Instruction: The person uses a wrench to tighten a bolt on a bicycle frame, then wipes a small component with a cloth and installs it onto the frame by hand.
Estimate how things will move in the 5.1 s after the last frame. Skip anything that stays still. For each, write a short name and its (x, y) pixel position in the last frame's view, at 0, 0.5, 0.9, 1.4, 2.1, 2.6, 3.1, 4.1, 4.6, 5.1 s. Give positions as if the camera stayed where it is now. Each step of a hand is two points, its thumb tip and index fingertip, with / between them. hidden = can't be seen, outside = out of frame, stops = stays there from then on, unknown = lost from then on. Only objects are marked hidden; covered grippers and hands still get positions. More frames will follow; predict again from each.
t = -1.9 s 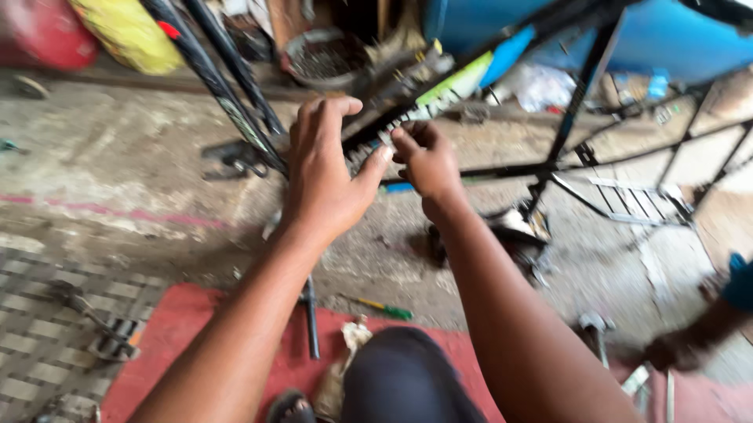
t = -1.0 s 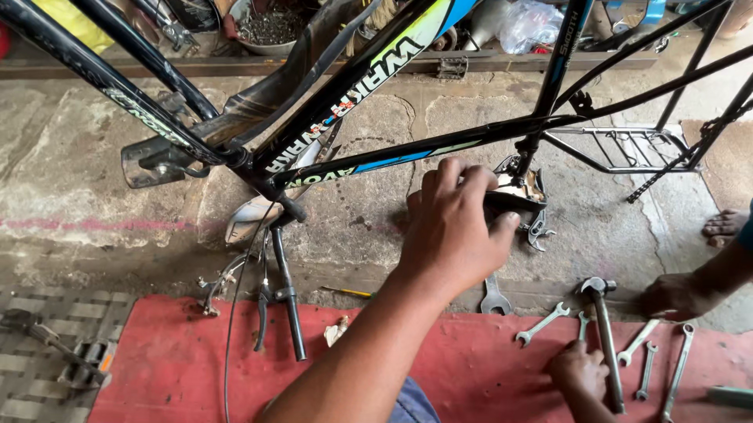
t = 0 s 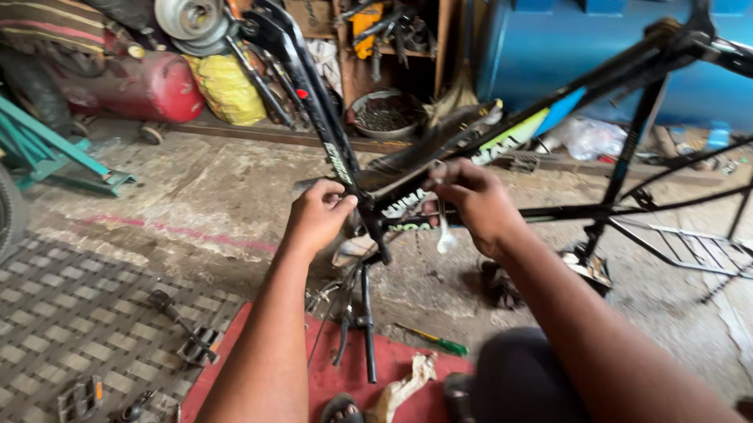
small silver open-ended wrench: (444, 226) (379, 220) (376, 217) (370, 215) (369, 217) (370, 216) (376, 218) (400, 226) (425, 293) (416, 312)
long black mudguard with yellow marks: (412, 155) (389, 151) (403, 149) (417, 146) (418, 151) (419, 150) (418, 147) (423, 147) (421, 147) (429, 149)
left hand: (357, 202)/(343, 191) (305, 176)/(299, 166) (319, 169)/(317, 150) (331, 162)/(329, 155) (335, 159)/(326, 158) (339, 159)/(330, 161) (341, 158)/(332, 154) (336, 157)/(335, 163) (332, 162)/(330, 168) (341, 161)/(333, 167)
right hand: (437, 183)/(432, 175) (379, 234)/(376, 221) (381, 228)/(375, 218) (373, 224)/(370, 211) (371, 226)/(369, 219) (369, 223)/(368, 216) (379, 225)/(376, 222) (372, 225)/(363, 220) (428, 290)/(436, 286) (422, 306)/(432, 307)

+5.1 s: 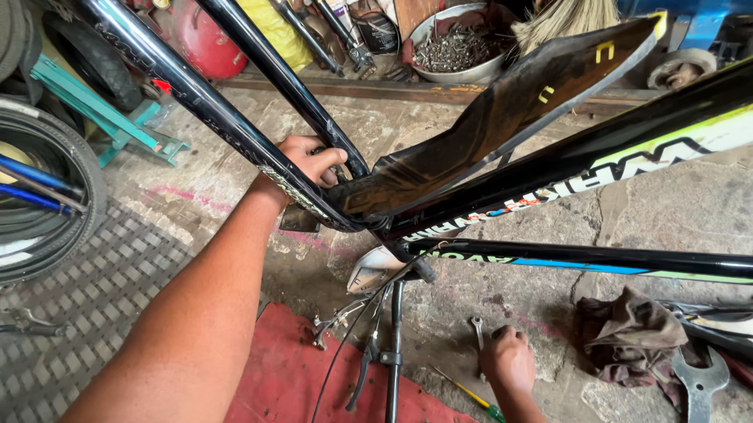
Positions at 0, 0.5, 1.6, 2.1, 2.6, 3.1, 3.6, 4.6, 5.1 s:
small silver open-ended wrench: (480, 343) (479, 337) (393, 241) (386, 239) (367, 247) (397, 236) (385, 239) (342, 241) (397, 238)
long black mudguard with yellow marks: (482, 135) (463, 127) (468, 124) (468, 125) (474, 131) (485, 128) (488, 134) (481, 135) (482, 128)
right hand: (489, 337)/(505, 337) (489, 348)/(491, 346) (399, 253)/(393, 243) (392, 248)/(385, 240) (378, 242)/(376, 240) (408, 241)/(411, 246) (386, 244)/(374, 245) (342, 248)/(322, 247) (411, 255)/(402, 250)

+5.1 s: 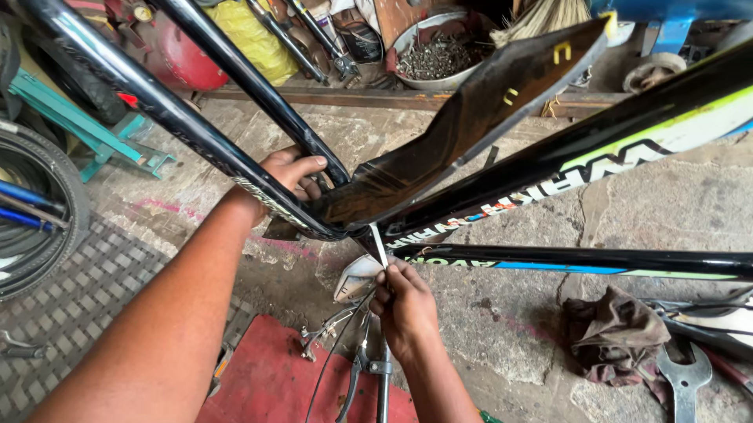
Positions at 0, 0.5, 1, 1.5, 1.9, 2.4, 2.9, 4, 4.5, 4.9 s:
small silver open-ended wrench: (380, 249) (339, 258) (371, 247) (384, 245) (358, 261) (388, 240) (383, 244) (391, 244) (376, 248) (425, 301)
long black mudguard with yellow marks: (459, 135) (459, 143) (450, 144) (449, 148) (451, 149) (434, 147) (426, 152) (424, 151) (413, 153) (378, 172)
right hand: (394, 266)/(386, 261) (359, 254)/(344, 253) (374, 259)/(359, 257) (391, 256)/(376, 259) (362, 257)/(348, 262) (392, 252)/(382, 260) (381, 251)/(369, 260) (396, 251)/(383, 263) (373, 257)/(362, 271) (421, 326)/(421, 328)

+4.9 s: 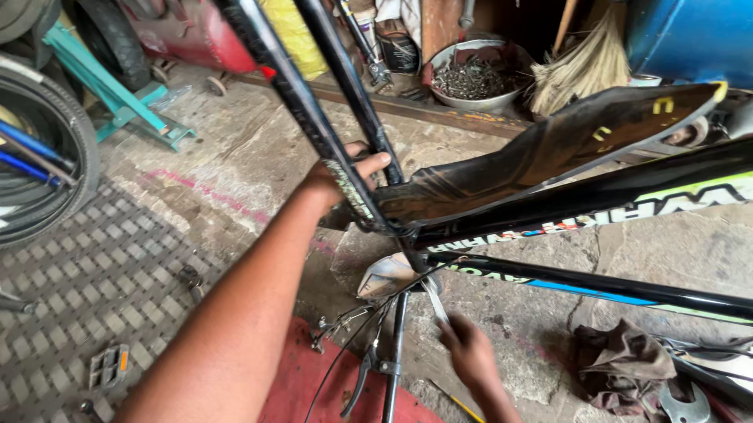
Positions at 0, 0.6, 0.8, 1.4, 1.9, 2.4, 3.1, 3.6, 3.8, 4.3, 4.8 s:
small silver open-ended wrench: (438, 305) (484, 347) hidden hidden hidden hidden hidden (500, 367) stops
black bicycle frame: (653, 197) (653, 197) (653, 197) (653, 197) (653, 197) (653, 197) (653, 197) (653, 197) (653, 197) (661, 202) (505, 183)
long black mudguard with yellow marks: (524, 165) (90, 256) stops
dusty mudguard with metal bracket: (387, 276) (387, 276) (384, 274) (389, 263) (369, 261) (130, 299) hidden outside outside outside outside
left hand: (390, 160)/(384, 162) (288, 242)/(287, 252) (365, 276)/(342, 274) (367, 280)/(361, 281) (336, 274)/(339, 273) (34, 197)/(76, 248) unknown
right hand: (443, 326)/(441, 329) (485, 359)/(507, 346) (463, 351)/(475, 339) (350, 352)/(352, 321) (347, 373)/(345, 339) (207, 393)/(215, 343) outside/(69, 266) outside outside outside outside

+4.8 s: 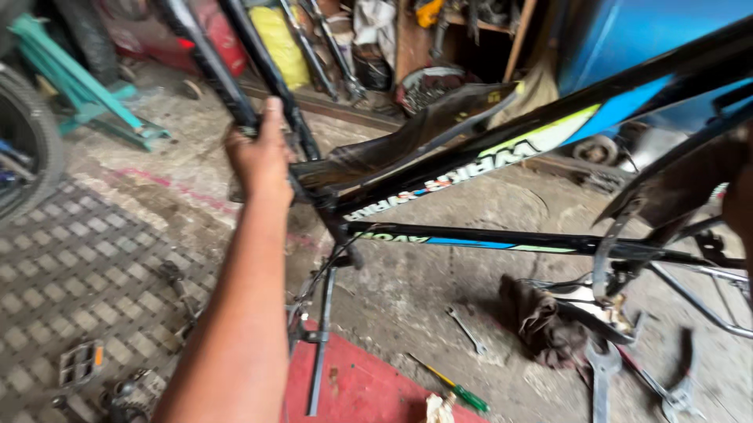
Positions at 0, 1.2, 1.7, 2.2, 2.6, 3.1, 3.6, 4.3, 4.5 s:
black bicycle frame: (512, 153) (318, 157) (335, 157) stops
dusty mudguard with metal bracket: (694, 176) (478, 129) (476, 132) (474, 135) (501, 106) (512, 272) (510, 315) (523, 367) (523, 367)
metal brake caliper: (303, 316) (303, 316) (262, 333) (348, 322) (380, 324) (390, 271) (444, 206) (596, 154) (627, 164)
dark brown cloth rag: (544, 325) (544, 325) (544, 325) (544, 325) (544, 325) (544, 325) (573, 353) outside outside
left hand: (275, 98)/(270, 117) (165, 189)/(136, 190) (296, 333)/(270, 322) (389, 345)/(382, 332) (391, 290)/(384, 293) (398, 258)/(387, 246) (409, 207)/(398, 202) (470, 137)/(468, 108) (523, 161)/(511, 93)
right hand: (722, 125)/(698, 130) (476, 96)/(474, 87) unknown

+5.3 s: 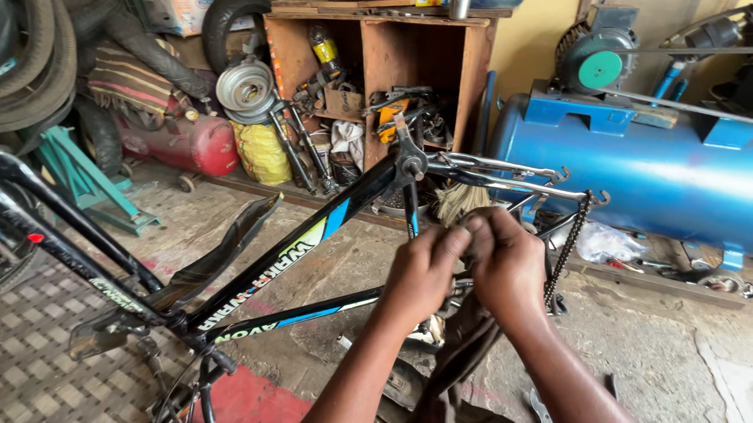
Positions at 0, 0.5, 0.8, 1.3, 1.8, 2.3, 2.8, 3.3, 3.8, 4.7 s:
metal brake caliper: (456, 276) (462, 246) (440, 246) (446, 237) (448, 246) (438, 223) (434, 225) (406, 204) (401, 199) (421, 225)
dark brown cloth rag: (468, 323) (475, 322) (493, 275) (477, 298) (482, 311) (471, 302) (496, 286) (535, 253) (504, 254) (450, 318)
left hand: (454, 227)/(457, 242) (454, 220)/(461, 242) (427, 212)/(439, 236) (425, 211)/(447, 228) (427, 215)/(449, 240) (392, 205)/(418, 210) (382, 208)/(423, 220) (343, 198)/(392, 200) (334, 198)/(381, 198) (410, 217)/(415, 212)
right hand: (474, 226)/(470, 225) (483, 227)/(478, 223) (535, 203)/(521, 209) (485, 217)/(485, 214) (485, 222)/(492, 230) (478, 240)/(481, 218) (529, 208)/(519, 214) (632, 189)/(627, 192) (572, 204)/(543, 194) (455, 234)/(452, 234)

